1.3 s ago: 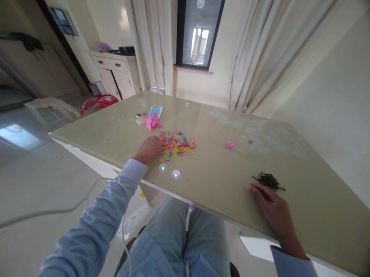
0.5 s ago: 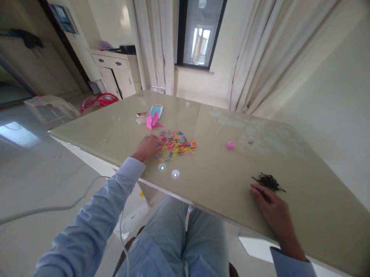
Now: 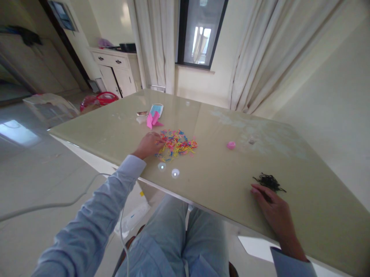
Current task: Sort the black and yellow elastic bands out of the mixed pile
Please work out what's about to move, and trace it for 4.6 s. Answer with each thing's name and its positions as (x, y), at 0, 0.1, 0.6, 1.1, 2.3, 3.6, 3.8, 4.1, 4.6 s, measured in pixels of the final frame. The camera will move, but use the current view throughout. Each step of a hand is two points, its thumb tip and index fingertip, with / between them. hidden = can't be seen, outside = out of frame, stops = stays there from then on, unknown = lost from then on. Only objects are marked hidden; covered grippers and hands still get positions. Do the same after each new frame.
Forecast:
black elastic band: hidden hidden (163, 141) (165, 144) (253, 175) hidden hidden hidden hidden
left hand: (162, 144)/(165, 143) (162, 144)/(165, 144) (163, 144)/(165, 143) (166, 144)/(165, 143) (253, 173)/(251, 174) (201, 170)/(204, 171) (194, 170)/(198, 171) stops
right hand: (254, 190)/(251, 186) (254, 190)/(252, 187) (254, 190)/(251, 187) (254, 190)/(251, 186) (253, 190)/(247, 187) (252, 189)/(247, 187) (251, 183)/(248, 186) (218, 167)/(217, 165) (185, 145)/(182, 144)

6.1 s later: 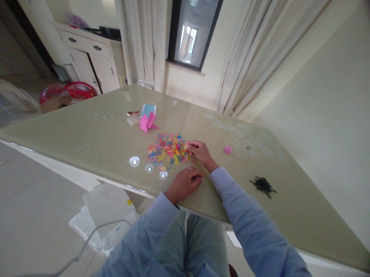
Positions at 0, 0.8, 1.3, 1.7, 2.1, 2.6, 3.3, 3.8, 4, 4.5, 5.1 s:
yellow elastic band: (186, 146) (219, 161) (264, 179) (300, 198) (296, 209) (283, 194) (249, 179) (252, 175) (248, 172) (241, 165) (241, 173)
left hand: (200, 178)/(205, 179) (198, 177)/(203, 178) (201, 177)/(201, 177) (201, 177)/(198, 177) (202, 178)/(198, 177) (202, 178)/(198, 177) (201, 178)/(197, 176) (203, 178)/(199, 177) stops
right hand: (187, 146)/(184, 145) (219, 159)/(214, 156) (268, 183)/(260, 179) (307, 201)/(296, 197) (298, 201)/(291, 202) (285, 189)/(280, 187) (249, 178)/(244, 176) (254, 174)/(249, 172) (250, 172)/(245, 170) (240, 169)/(235, 167) (242, 174)/(237, 170)

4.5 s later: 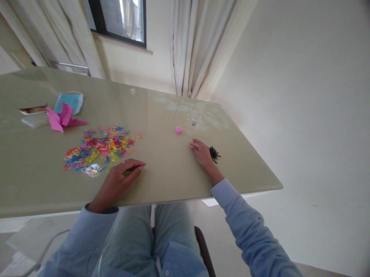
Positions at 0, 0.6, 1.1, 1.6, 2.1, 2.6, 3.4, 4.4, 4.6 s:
yellow elastic band: (191, 142) (191, 150) (189, 144) (188, 140) stops
yellow elastic band: hidden hidden hidden hidden hidden hidden (104, 139) (146, 143) (169, 139)
left hand: (143, 167)/(145, 167) (142, 167)/(145, 166) (142, 166)/(145, 166) (142, 166)/(146, 167) (125, 158)/(130, 158) (113, 145)/(117, 147) (107, 141)/(110, 142) (146, 151)/(144, 149) (170, 146)/(167, 144)
right hand: (191, 146)/(187, 145) (191, 150)/(188, 148) (189, 144)/(187, 146) (191, 140)/(189, 140) (181, 151)/(179, 152) (181, 151)/(179, 152) (181, 152)/(179, 152) stops

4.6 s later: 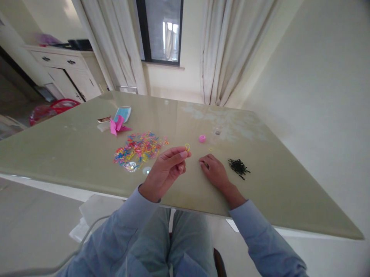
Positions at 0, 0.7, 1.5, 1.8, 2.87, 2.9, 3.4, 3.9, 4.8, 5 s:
yellow elastic band: (187, 147) (214, 150) (213, 153) (213, 153) (213, 153) (213, 153) (213, 153) hidden hidden hidden
yellow elastic band: hidden hidden hidden hidden (156, 144) (155, 144) (156, 139) (170, 149) (218, 147) (215, 150)
left hand: (187, 153)/(186, 151) (211, 149)/(214, 150) (186, 160)/(188, 162) (170, 176)/(173, 177) (170, 172)/(174, 172) (170, 172)/(174, 172) (168, 170)/(172, 173) stops
right hand: (202, 162)/(198, 162) (200, 166)/(196, 167) (204, 162)/(199, 160) (197, 158)/(195, 156) (156, 145)/(154, 146) (155, 144)/(154, 145) (156, 143)/(158, 145) (171, 155)/(171, 154) (219, 148)/(219, 149) (216, 150)/(214, 150)

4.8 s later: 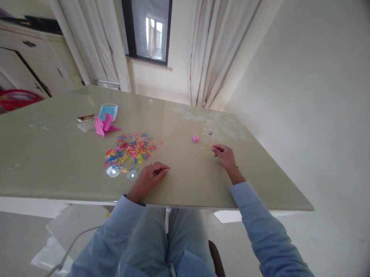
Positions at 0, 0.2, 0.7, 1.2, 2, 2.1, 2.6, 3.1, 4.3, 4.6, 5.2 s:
yellow elastic band: hidden hidden hidden hidden (133, 160) (133, 159) (133, 154) (161, 151) (204, 145) (205, 149) hidden
left hand: (168, 169)/(170, 171) (168, 169)/(169, 170) (167, 169)/(169, 171) (140, 160)/(143, 158) (131, 159)/(132, 164) (131, 158)/(132, 163) (133, 154)/(131, 162) (161, 152)/(160, 158) (203, 145)/(202, 147) (204, 148)/(204, 150) (196, 152)/(198, 152)
right hand: (212, 147)/(211, 148) (209, 149)/(207, 149) (198, 153)/(196, 152) (191, 161)/(188, 161) (190, 161)/(188, 162) (191, 161)/(188, 162) (191, 161)/(189, 162) (191, 161)/(188, 162) stops

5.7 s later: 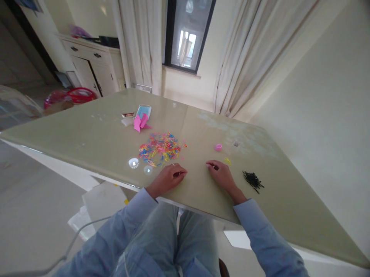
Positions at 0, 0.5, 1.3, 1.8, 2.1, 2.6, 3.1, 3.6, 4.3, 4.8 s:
yellow elastic band: hidden (166, 158) (189, 154) (236, 171) (248, 177) (238, 170) (228, 160) hidden hidden hidden
left hand: (184, 174)/(187, 175) (189, 187)/(186, 188) (188, 184)/(188, 185) (186, 180)/(187, 182) (186, 179)/(187, 181) (187, 178)/(186, 180) (186, 177)/(186, 179) (178, 171)/(177, 174) (152, 165)/(154, 163) (153, 164)/(152, 165)
right hand: (209, 165)/(205, 165) (168, 162)/(165, 161) (187, 154)/(188, 156) (236, 173)/(232, 171) (248, 178)/(244, 177) (242, 168)/(241, 170) (230, 161)/(227, 163) (227, 184)/(223, 185) stops

